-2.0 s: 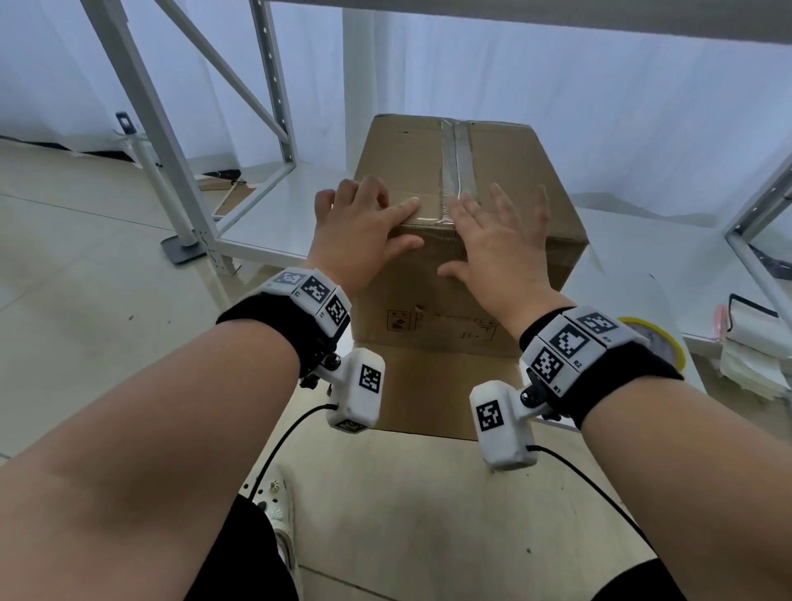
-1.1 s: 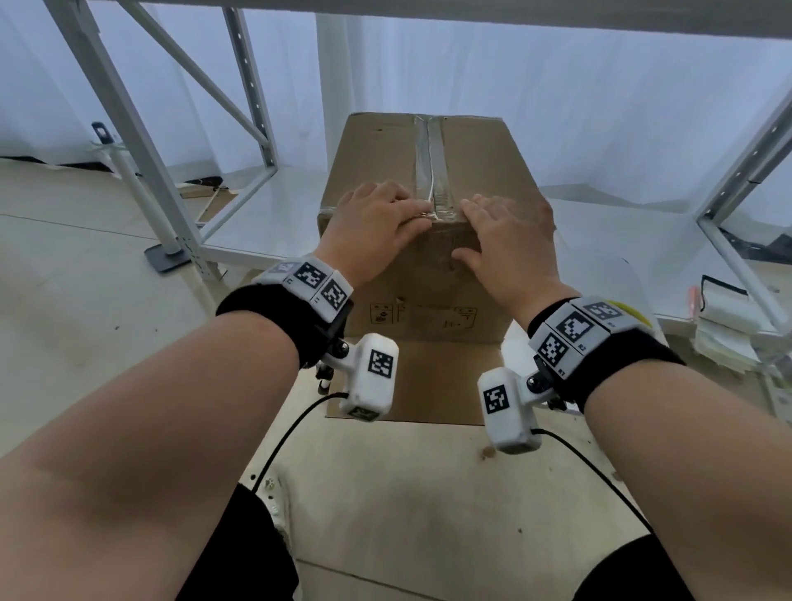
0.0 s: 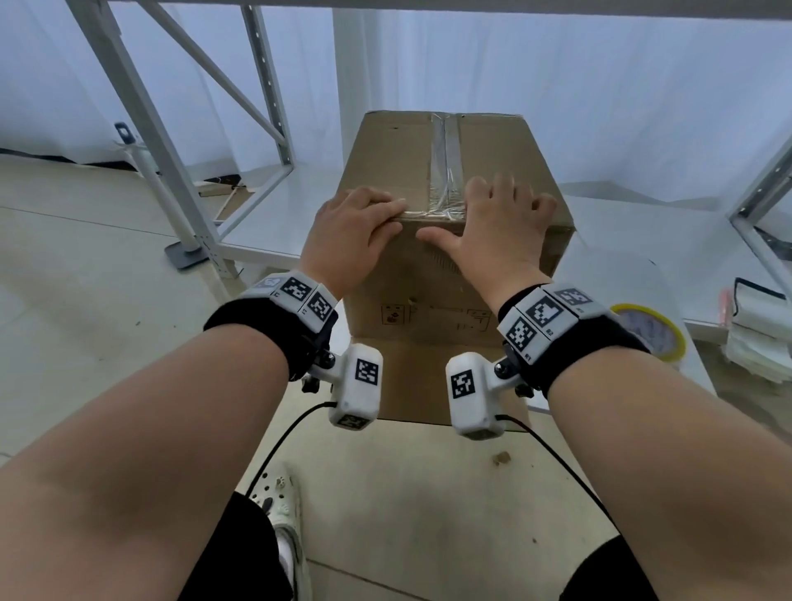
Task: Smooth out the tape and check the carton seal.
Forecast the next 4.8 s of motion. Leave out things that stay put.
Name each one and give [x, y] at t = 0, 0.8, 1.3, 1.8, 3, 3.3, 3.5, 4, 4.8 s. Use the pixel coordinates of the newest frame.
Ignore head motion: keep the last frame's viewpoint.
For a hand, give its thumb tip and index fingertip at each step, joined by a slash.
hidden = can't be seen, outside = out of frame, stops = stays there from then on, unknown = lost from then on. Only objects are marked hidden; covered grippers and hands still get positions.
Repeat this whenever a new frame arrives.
left hand: [396, 220]/[401, 200] [483, 236]/[465, 213] [512, 214]/[469, 202] [516, 228]/[487, 193] [549, 222]/[557, 202] [549, 222]/[560, 201] [550, 224]/[559, 202] [552, 230]/[551, 205] [512, 244]/[539, 202]
right hand: [421, 228]/[472, 201] [525, 245]/[547, 178] [548, 256]/[587, 185] [560, 262]/[599, 212] [580, 252]/[572, 253] [569, 254]/[559, 253] [568, 258]/[560, 257] [591, 240]/[584, 218] [590, 239]/[575, 231]

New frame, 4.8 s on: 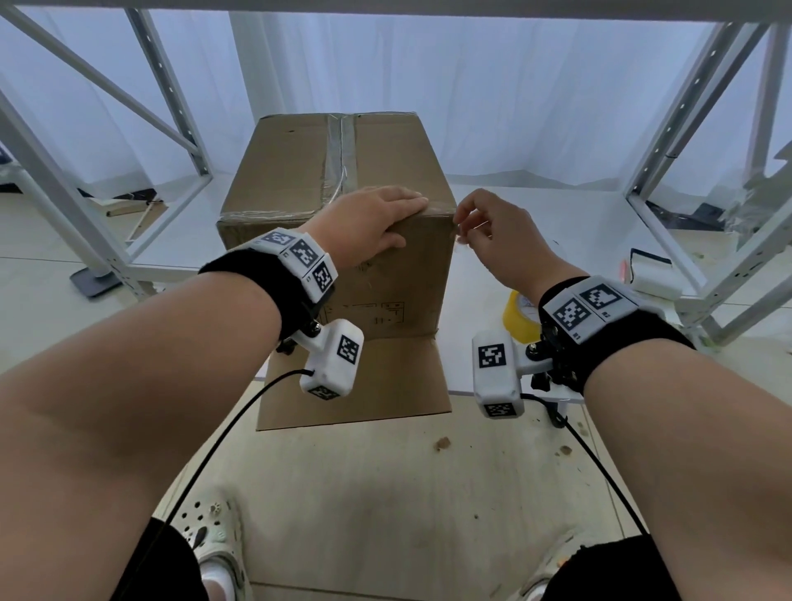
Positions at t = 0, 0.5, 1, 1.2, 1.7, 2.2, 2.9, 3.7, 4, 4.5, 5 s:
left hand: [404, 238]/[426, 196] [407, 241]/[426, 195] [449, 227]/[434, 197] [448, 230]/[428, 203] [419, 219]/[417, 187] [419, 221]/[417, 190] [413, 219]/[418, 186] [330, 227]/[336, 195] [279, 227]/[286, 204] [299, 223]/[310, 204] [278, 216]/[288, 206]
right hand: [474, 227]/[458, 221] [477, 225]/[458, 221] [468, 225]/[460, 217] [464, 224]/[453, 225] [458, 220]/[451, 224] [444, 228]/[444, 210] [436, 225]/[445, 215] [357, 213]/[382, 185] [384, 218]/[391, 189] [323, 221]/[324, 192] [419, 213]/[426, 182]

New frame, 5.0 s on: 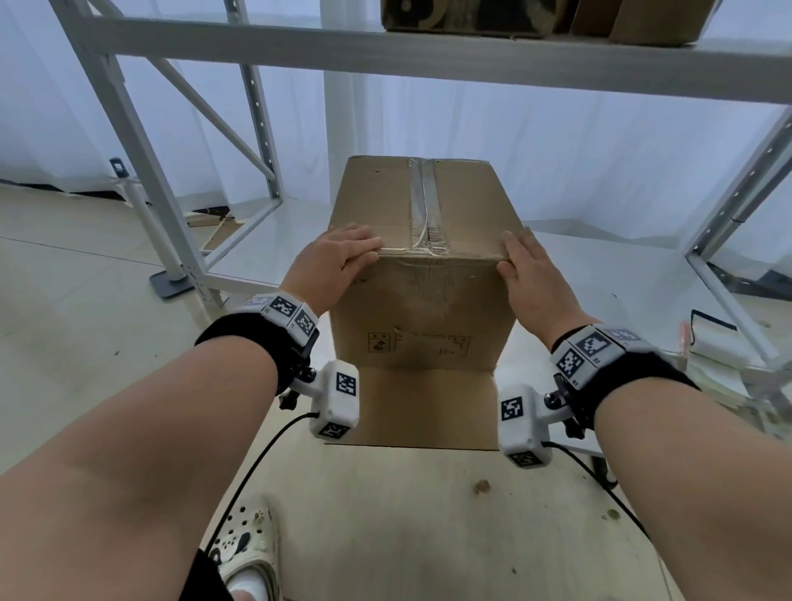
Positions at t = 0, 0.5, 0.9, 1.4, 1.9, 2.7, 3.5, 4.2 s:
brown cardboard carton with taped seam: [424, 268] [424, 268] [424, 268] [392, 258] outside [433, 228] [412, 282] [416, 237]
left hand: [373, 250]/[379, 241] [371, 192]/[339, 213] [362, 206]/[321, 217] [306, 181]/[268, 212] outside [226, 168]/[251, 202] [306, 182]/[294, 216] [296, 287]/[261, 276]
right hand: [499, 258]/[505, 231] [494, 186]/[514, 218] [488, 215]/[520, 235] [487, 199]/[538, 212] outside [529, 286]/[558, 257] [524, 194]/[538, 220] [490, 321]/[544, 287]

